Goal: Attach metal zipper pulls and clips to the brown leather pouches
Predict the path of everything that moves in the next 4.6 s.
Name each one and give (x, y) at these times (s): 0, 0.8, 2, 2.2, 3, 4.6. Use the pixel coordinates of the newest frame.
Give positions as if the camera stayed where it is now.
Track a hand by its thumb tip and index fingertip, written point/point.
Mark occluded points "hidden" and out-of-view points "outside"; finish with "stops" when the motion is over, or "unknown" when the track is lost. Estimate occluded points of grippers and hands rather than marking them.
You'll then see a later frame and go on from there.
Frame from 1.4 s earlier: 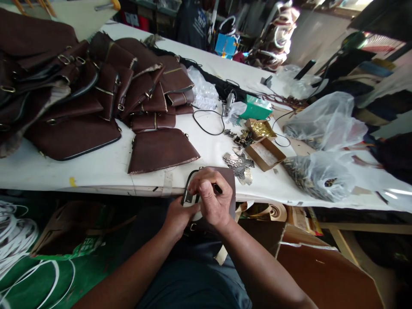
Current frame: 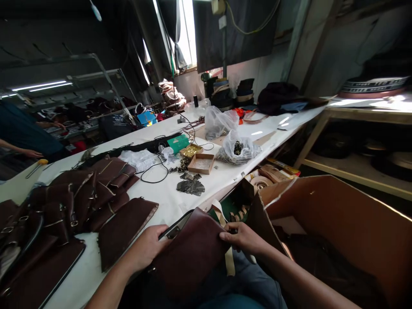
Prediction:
brown leather pouch: (190, 251) (187, 252) (187, 254) (181, 256) (179, 264) (188, 249)
beige tape backing strip: (229, 253) (226, 243) (220, 238) hidden hidden (227, 209)
small white tape piece: hidden (215, 202) (196, 208) (164, 236) (174, 245) hidden
left hand: (179, 238)/(176, 242) (179, 240)/(184, 233) (181, 251)/(181, 233) (177, 250)/(181, 234) (177, 250)/(175, 240) (179, 245)/(178, 252)
right hand: (219, 231)/(227, 236) (219, 204)/(219, 208) (199, 208)/(205, 212) (168, 233)/(173, 233) (177, 238)/(182, 238) (217, 201)/(223, 211)

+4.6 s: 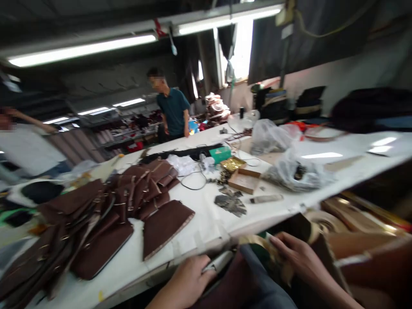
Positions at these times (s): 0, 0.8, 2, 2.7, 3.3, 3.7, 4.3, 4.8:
brown leather pouch: (225, 283) (227, 293) hidden hidden hidden hidden hidden hidden
brown leather pouch: (165, 226) (165, 226) (165, 226) (171, 221) (180, 233) (180, 232) (179, 239) (178, 243)
beige tape backing strip: (276, 249) (255, 262) stops
left hand: (217, 274)/(213, 280) (214, 277)/(218, 263) (196, 237)/(198, 227) (171, 243)/(174, 231) (158, 229)/(152, 221) (164, 224)/(160, 213) (165, 226)/(165, 219) (164, 225)/(165, 224)
right hand: (270, 237)/(276, 253) (280, 233)/(281, 234) unknown

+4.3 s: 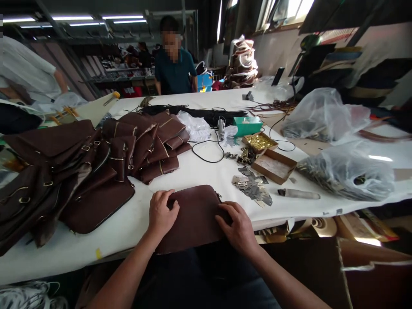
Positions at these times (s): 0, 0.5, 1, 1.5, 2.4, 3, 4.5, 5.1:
brown leather pouch: (192, 218) (192, 225) (205, 249) (207, 244) (191, 228) (201, 223) (207, 228) (207, 228)
gold metal clasp: hidden hidden hidden hidden hidden (226, 153) (228, 233) (233, 239)
left hand: (175, 200)/(175, 192) (176, 201)/(175, 199) (193, 276)/(202, 228) (180, 236)/(188, 217) (185, 207)/(183, 201) (190, 206)/(190, 203) (224, 238)/(212, 220) (226, 256)/(219, 236)
right hand: (218, 214)/(217, 206) (221, 214)/(222, 202) (250, 292)/(235, 270) outside (249, 170)/(246, 168) (226, 156)/(225, 153) (246, 245)/(234, 226) (244, 238)/(237, 224)

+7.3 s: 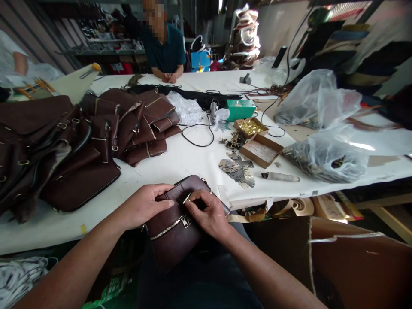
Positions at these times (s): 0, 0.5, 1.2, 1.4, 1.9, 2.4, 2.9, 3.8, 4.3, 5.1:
brown leather pouch: (177, 221) (190, 230) (199, 254) (199, 255) (200, 249) (205, 244) (202, 261) (204, 259) (204, 260) (200, 284)
gold metal clasp: (187, 198) (198, 215) (213, 235) (214, 236) (216, 237) (218, 241) (217, 248) (219, 262) (219, 268) (223, 247)
left hand: (176, 203)/(184, 192) (189, 221)/(198, 207) (208, 241)/(213, 223) (206, 240)/(213, 223) (205, 239)/(215, 216) (204, 241)/(218, 221) (203, 247)/(216, 228) (206, 248)/(216, 235) (207, 249)/(217, 240) (209, 261)/(215, 237)
right hand: (186, 201)/(188, 204) (199, 218)/(201, 223) (214, 238)/(218, 244) (215, 239)/(219, 247) (218, 240)/(221, 247) (220, 244)/(225, 254) (217, 251)/(225, 261) (220, 266)/(230, 272) (220, 270)/(230, 277) (222, 257)/(227, 251)

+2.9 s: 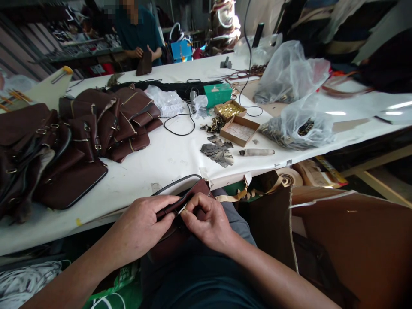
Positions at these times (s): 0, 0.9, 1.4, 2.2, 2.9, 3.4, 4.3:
brown leather pouch: (175, 223) (176, 220) (176, 221) (172, 239) (169, 233) (169, 228) (160, 203)
gold metal clasp: (183, 209) (183, 218) (183, 222) (186, 207) (186, 203) (184, 206) hidden
left hand: (172, 211)/(187, 196) (174, 210)/(186, 201) (175, 211)/(187, 205) (176, 218)/(185, 203) (177, 212)/(180, 200) (174, 211)/(179, 205) (189, 252)/(186, 228)
right hand: (183, 211)/(190, 217) (184, 220)/(192, 223) (184, 223)/(192, 227) (183, 212)/(192, 210) (180, 209)/(187, 207) (175, 211)/(187, 210) (175, 203)/(175, 204)

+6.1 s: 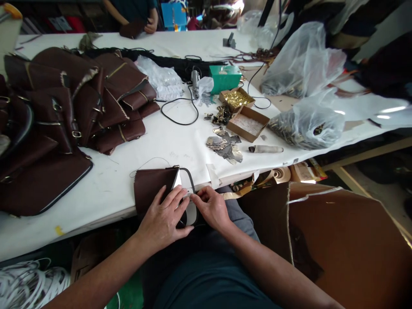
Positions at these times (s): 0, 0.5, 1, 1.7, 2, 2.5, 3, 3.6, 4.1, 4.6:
small silver backing plate: hidden hidden hidden hidden (231, 158) (238, 154) (203, 188) (186, 197) stops
right hand: (192, 195)/(198, 198) (188, 192)/(185, 193) (188, 193)/(190, 195) (234, 159)/(236, 158) (231, 157)/(233, 156) (238, 153)/(239, 150) (202, 191)/(201, 185) (186, 199)/(192, 197) (188, 200)/(189, 198) (189, 201)/(189, 199)

